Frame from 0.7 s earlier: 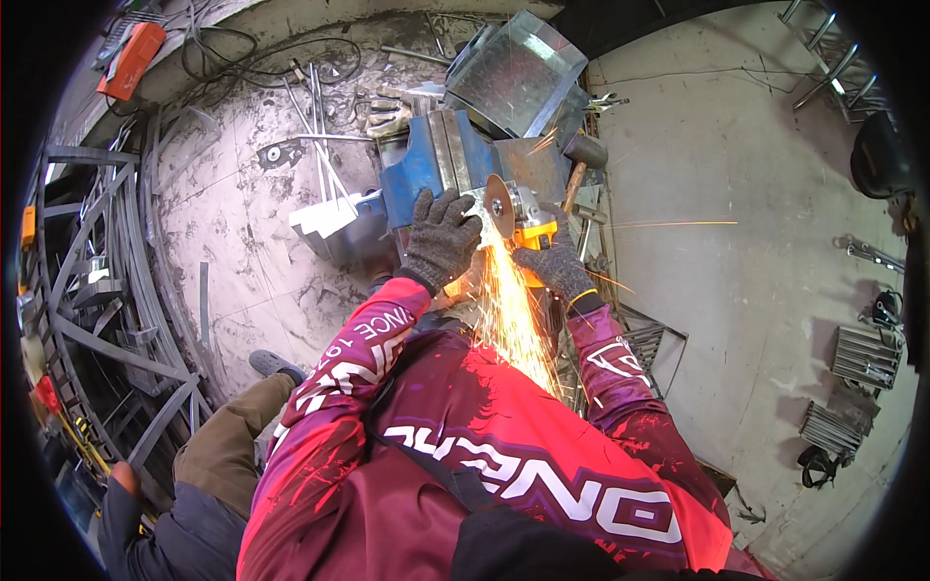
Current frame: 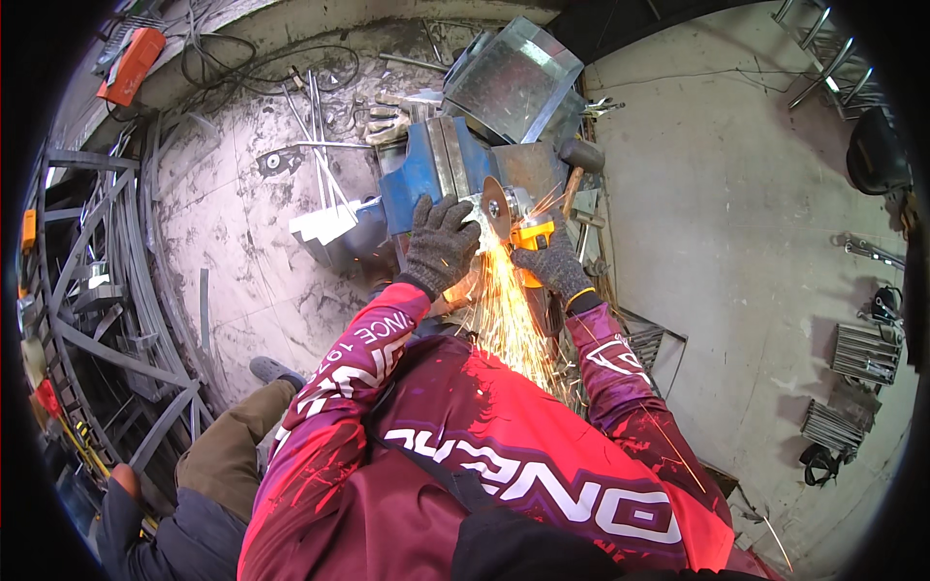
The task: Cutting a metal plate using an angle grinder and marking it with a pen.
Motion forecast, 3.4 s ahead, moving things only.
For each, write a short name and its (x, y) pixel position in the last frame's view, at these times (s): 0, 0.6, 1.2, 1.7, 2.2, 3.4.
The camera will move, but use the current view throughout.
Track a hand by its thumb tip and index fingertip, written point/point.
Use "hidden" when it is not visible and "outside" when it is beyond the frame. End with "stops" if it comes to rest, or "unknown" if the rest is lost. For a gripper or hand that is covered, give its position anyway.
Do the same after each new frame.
orange angle grinder: (530, 238) (529, 235) (528, 239) (558, 304) (527, 274) (505, 288)
small square metal plate: (466, 228) (465, 228) (464, 227) (441, 221) (432, 285) (395, 256)
left hand: (469, 246)/(473, 231) (469, 246)/(473, 231) (469, 242)/(471, 225) (448, 259)/(438, 207) (407, 263)/(434, 264) (349, 237)/(393, 230)
right hand: (512, 257)/(532, 209) (510, 252)/(531, 207) (515, 258)/(535, 216) (538, 313)/(567, 272) (521, 288)/(545, 244) (499, 304)/(515, 258)

